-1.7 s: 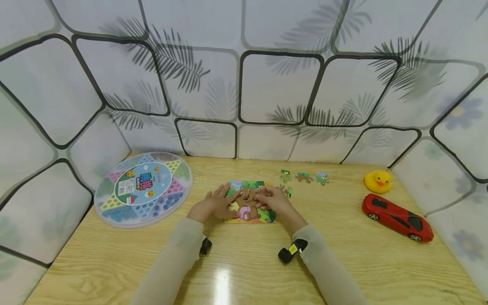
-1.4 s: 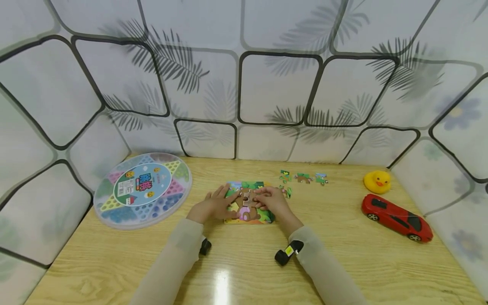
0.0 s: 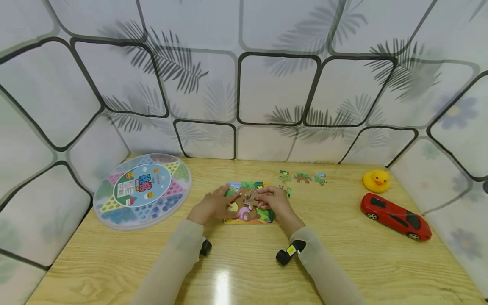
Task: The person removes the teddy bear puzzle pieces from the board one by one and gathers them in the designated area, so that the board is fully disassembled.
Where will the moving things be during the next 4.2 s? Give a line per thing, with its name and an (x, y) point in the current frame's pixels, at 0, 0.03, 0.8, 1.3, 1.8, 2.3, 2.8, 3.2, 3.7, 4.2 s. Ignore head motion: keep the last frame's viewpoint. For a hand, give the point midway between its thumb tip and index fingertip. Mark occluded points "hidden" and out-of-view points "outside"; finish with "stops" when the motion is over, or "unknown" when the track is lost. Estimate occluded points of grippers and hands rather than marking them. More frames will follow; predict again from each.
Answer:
brown center puzzle piece with bear face: (251, 201) (251, 201) (277, 191) (301, 189) stops
right hand: (257, 194) (257, 194) (281, 187) (305, 184) (307, 187) (306, 187) (306, 187) (303, 186) (290, 187) (271, 191)

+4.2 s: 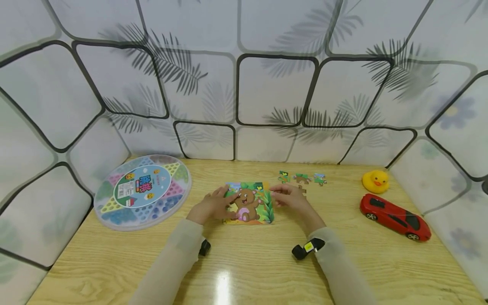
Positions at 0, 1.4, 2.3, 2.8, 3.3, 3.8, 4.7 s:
green and brown edge puzzle piece with bear paw: (233, 199) (234, 199) (235, 199) (235, 200) (235, 200) (236, 198) (248, 197)
right hand: (271, 192) (242, 201) (241, 201) (241, 200) (242, 200) (243, 199) (255, 195)

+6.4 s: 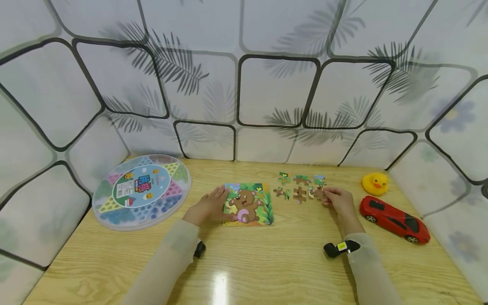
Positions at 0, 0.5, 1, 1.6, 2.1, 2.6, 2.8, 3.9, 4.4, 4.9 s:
right hand: (323, 190) (324, 192) (323, 191) (315, 189) (300, 195) (279, 205) (273, 208) (264, 212) stops

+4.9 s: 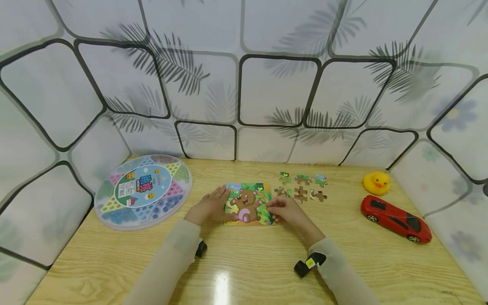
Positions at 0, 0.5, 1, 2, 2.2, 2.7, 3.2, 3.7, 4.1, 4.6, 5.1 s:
green leafy corner puzzle piece: (265, 214) (265, 212) (277, 209) (286, 212) stops
right hand: (267, 208) (268, 206) (281, 204) (289, 206) (290, 205) (286, 203) (273, 205) (257, 209) stops

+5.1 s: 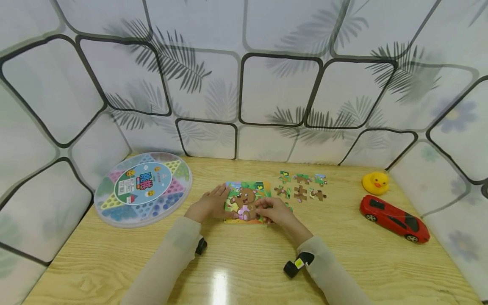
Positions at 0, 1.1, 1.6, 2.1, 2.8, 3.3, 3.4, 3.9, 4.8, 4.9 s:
pink and brown puzzle piece with bear belly: (248, 213) (248, 212) (250, 211) (264, 209) (294, 207) (305, 211) stops
right hand: (255, 208) (255, 208) (257, 206) (271, 204) (301, 202) (312, 205) (312, 205) (312, 206) (299, 203) (295, 202)

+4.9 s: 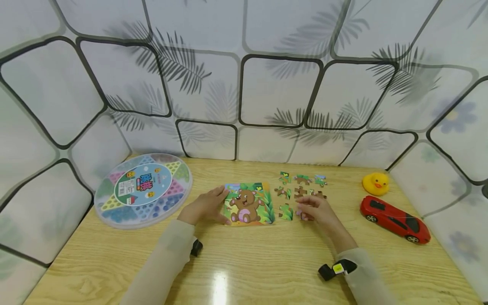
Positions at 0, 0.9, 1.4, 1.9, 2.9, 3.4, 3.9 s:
right hand: (296, 203) (249, 209) (241, 208) (238, 210) (238, 208) (239, 209) (244, 206)

